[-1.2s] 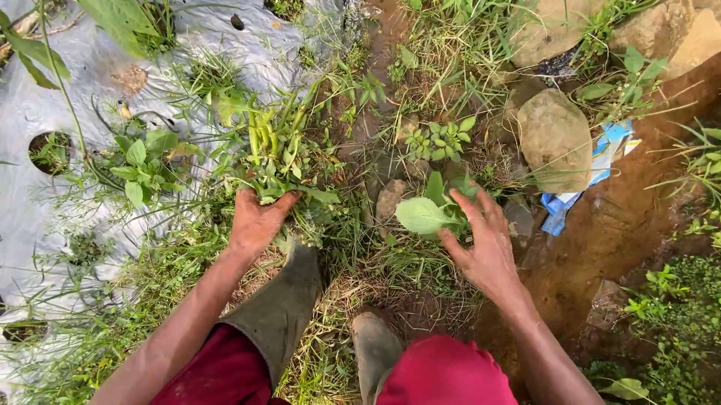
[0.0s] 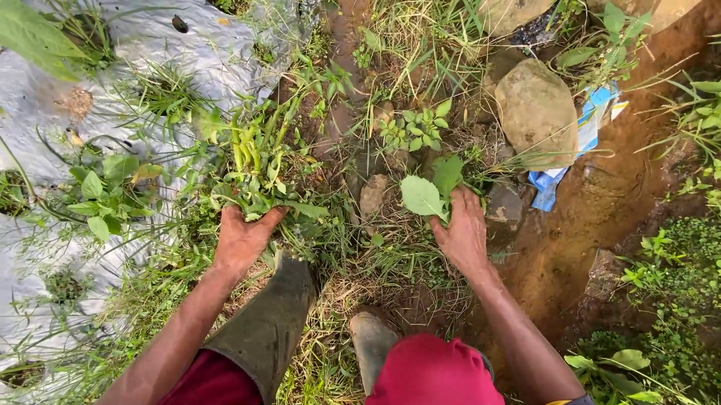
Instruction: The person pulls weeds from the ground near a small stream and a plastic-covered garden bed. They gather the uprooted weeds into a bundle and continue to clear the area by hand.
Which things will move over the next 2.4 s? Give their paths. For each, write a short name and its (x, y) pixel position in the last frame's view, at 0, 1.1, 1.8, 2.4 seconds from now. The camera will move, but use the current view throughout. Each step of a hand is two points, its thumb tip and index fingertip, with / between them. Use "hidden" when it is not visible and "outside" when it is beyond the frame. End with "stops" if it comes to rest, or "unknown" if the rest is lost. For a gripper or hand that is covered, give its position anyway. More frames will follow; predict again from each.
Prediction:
bundle of weeds with thick green stems: (258, 171) (281, 185) (295, 187) (219, 168)
broad-leaved green weed: (435, 191) (423, 233) stops
left hand: (276, 208)/(275, 212) (301, 226)/(274, 186) (313, 232)/(293, 205) (257, 203)/(214, 203)
right hand: (437, 216)/(449, 191) (302, 279)/(317, 191) (306, 263)/(327, 202) (319, 230)/(325, 188)

